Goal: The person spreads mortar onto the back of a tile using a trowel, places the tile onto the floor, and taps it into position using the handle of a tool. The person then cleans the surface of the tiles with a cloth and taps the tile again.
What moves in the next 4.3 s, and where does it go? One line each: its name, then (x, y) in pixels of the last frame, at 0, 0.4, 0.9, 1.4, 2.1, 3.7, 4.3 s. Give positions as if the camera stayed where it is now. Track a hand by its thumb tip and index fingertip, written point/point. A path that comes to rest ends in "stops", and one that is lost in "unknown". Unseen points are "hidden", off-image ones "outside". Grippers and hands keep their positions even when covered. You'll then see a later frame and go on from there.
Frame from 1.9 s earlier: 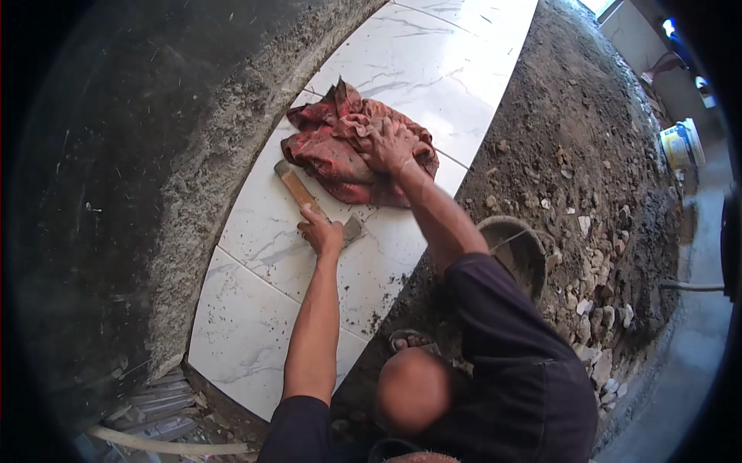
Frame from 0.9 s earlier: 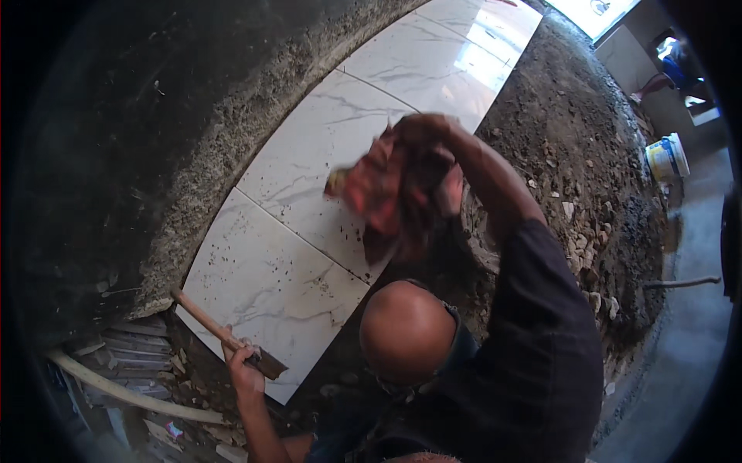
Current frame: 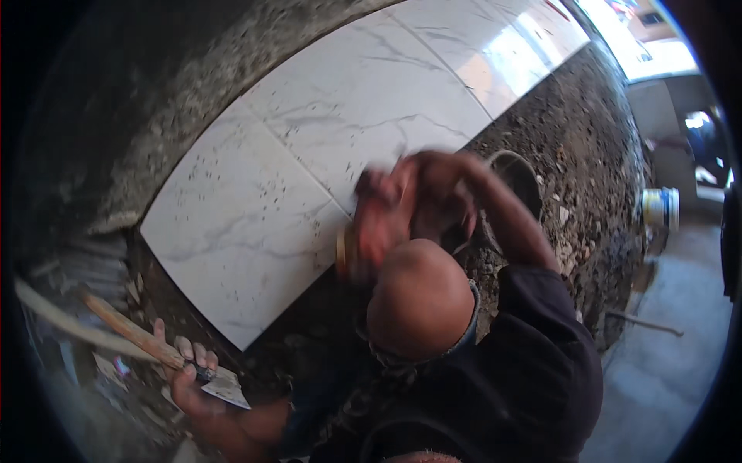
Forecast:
red cloth rag: (388, 214) (383, 159) (399, 128) (332, 217) (383, 71) (383, 68) (374, 70)
wooden-handled hatchet hammer: (172, 357) (162, 384) (163, 396) (162, 383) (187, 393) (170, 363) (165, 352)
left hand: (191, 367)/(161, 319) (189, 397)/(151, 340) (184, 403)/(154, 357) (179, 398)/(149, 344) (207, 410)/(181, 370) (197, 368)/(187, 355) (196, 361)/(174, 335)
right hand: (410, 192)/(392, 172) (419, 159)/(428, 145) (450, 129)/(465, 122) (364, 214)/(358, 199) (414, 56)/(419, 34) (369, 32)/(371, 22) (371, 33)/(372, 19)

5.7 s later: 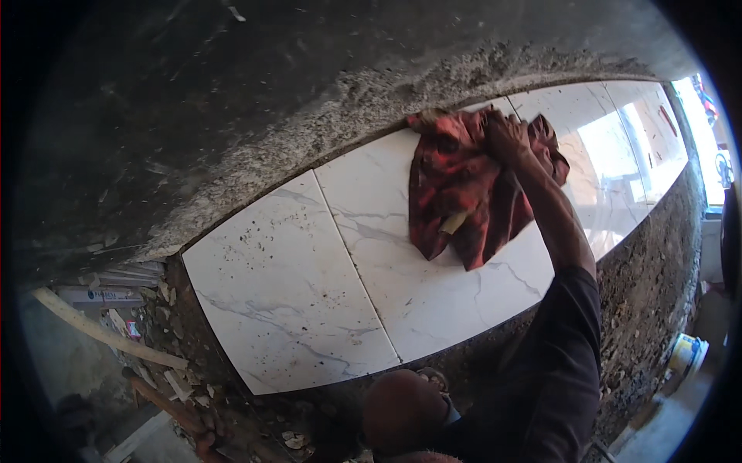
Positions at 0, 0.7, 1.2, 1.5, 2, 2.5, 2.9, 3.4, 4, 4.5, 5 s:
red cloth rag: (475, 183) (481, 173) (486, 177) (484, 180) (486, 173) (370, 216) (420, 307) (361, 220) (453, 373) (404, 295) (397, 322)
wooden-handled hatchet hammer: (185, 417) (188, 398) (187, 399) (186, 399) (192, 413) (182, 438) (184, 462) outside (181, 437) (178, 455) (180, 436)
left hand: (214, 437)/(193, 399) (214, 419)/(193, 381) (216, 423)/(196, 384) (214, 422)/(201, 388) (217, 433)/(198, 392) (209, 460)/(188, 419) outside/(186, 445) outside/(181, 456) (195, 456)/(175, 407) outside/(176, 426) (197, 455)/(179, 409)
right hand: (489, 132)/(490, 118) (488, 125)/(487, 110) (488, 135)/(489, 115) (491, 132)/(488, 119) (494, 122)/(507, 106) (329, 175)/(329, 154) (389, 295)/(382, 275) (359, 208)/(348, 189) (426, 352)/(423, 332) (384, 292)/(379, 272) (389, 290)/(390, 272)

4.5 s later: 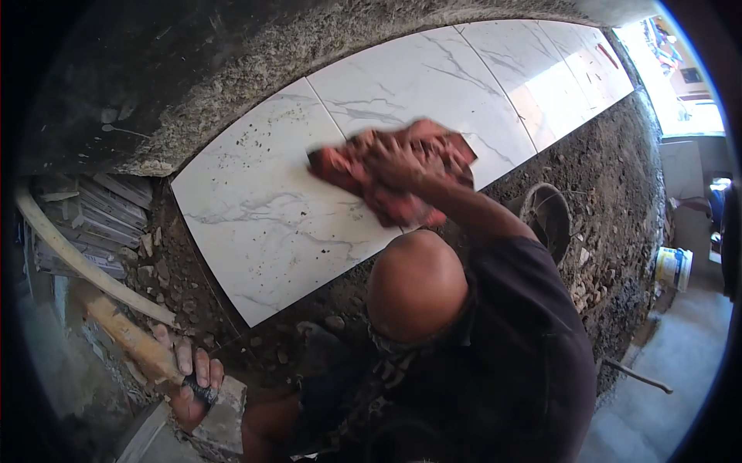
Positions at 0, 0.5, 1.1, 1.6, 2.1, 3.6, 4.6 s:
red cloth rag: (397, 171) (399, 157) (459, 145) (376, 159) (410, 180) (466, 153) (437, 83)
wooden-handled hatchet hammer: (160, 365) (165, 332) (170, 288) (163, 304) (170, 292) (169, 302) (228, 256)
left hand: (189, 388)/(161, 319) (187, 360)/(168, 293) (184, 316)/(178, 255) (176, 318)/(167, 267) (184, 309)/(181, 256) (182, 319)/(176, 263) (246, 267)/(247, 242)
right hand: (378, 171)/(371, 154) (394, 118)/(390, 115) (465, 155)/(464, 139) (376, 156)/(371, 143) (417, 191)/(414, 175) (479, 163)/(487, 147) (418, 159)/(404, 127)

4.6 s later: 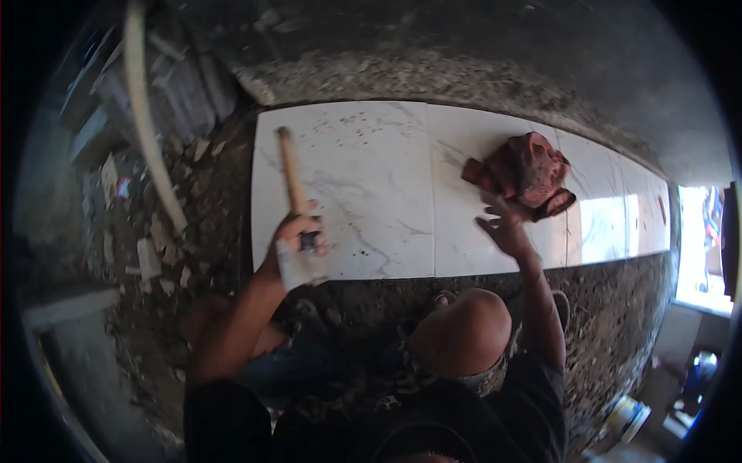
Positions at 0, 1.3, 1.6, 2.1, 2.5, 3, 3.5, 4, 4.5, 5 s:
wooden-handled hatchet hammer: (298, 206) (459, 245) (449, 247) (433, 138) (412, 107) (415, 147) (396, 256) (387, 264) (411, 127) (405, 105)
left hand: (312, 224)/(318, 205) (340, 186)/(351, 141) (333, 186)/(350, 141) unknown
right hand: (481, 222)/(485, 192) (484, 239)/(503, 220) (471, 243)/(489, 228) (447, 112)/(449, 114) (427, 80)/(430, 78) (417, 113)/(419, 115) (477, 219)/(438, 207) (390, 242)/(390, 236) (428, 132)/(429, 127) (417, 116)/(423, 101)

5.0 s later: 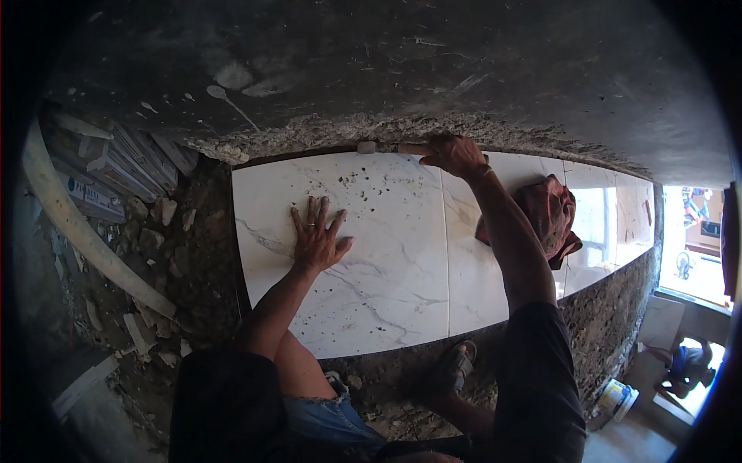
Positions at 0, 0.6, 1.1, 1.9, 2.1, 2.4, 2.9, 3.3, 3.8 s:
wooden-handled hatchet hammer: (408, 148) (415, 152) (405, 159) (560, 340) (601, 444) (555, 453) (551, 362) (565, 362) (548, 342)
left hand: (351, 241)/(343, 211) (350, 237)/(344, 206) (346, 242)/(341, 212) (346, 230)/(343, 201) (343, 227)/(338, 196) (351, 233)/(346, 198) (343, 295)/(335, 242) (335, 294)/(326, 236) (338, 291)/(332, 238)
right hand: (424, 164)/(429, 142) (429, 164)/(443, 155) (425, 168)/(436, 149) (536, 360)/(554, 334) (600, 449)/(614, 417) (581, 452)/(589, 426) (588, 370)/(594, 335) (591, 361)/(591, 341) (570, 351)/(576, 318)

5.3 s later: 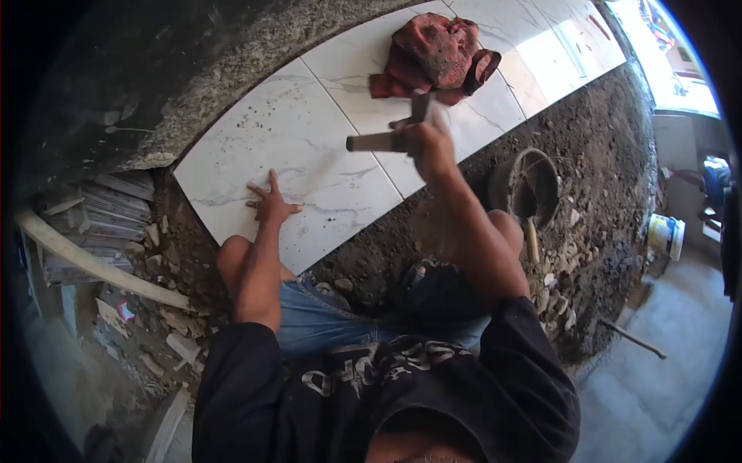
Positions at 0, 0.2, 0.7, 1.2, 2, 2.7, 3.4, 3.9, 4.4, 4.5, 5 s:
wooden-handled hatchet hammer: (397, 141) (425, 129) (401, 171) (357, 188) (425, 282) (395, 278) (390, 276) (364, 212) (289, 136) (285, 126) (291, 113)
right hand: (408, 128)/(407, 101) (460, 116)/(459, 95) (431, 167)/(431, 127) (390, 198)/(395, 166) (452, 300)/(446, 293) (432, 294)/(429, 287) (431, 295)/(428, 288) (389, 221)/(399, 190) (300, 121)/(288, 92) (293, 112)/(282, 80) (265, 95)/(265, 82)

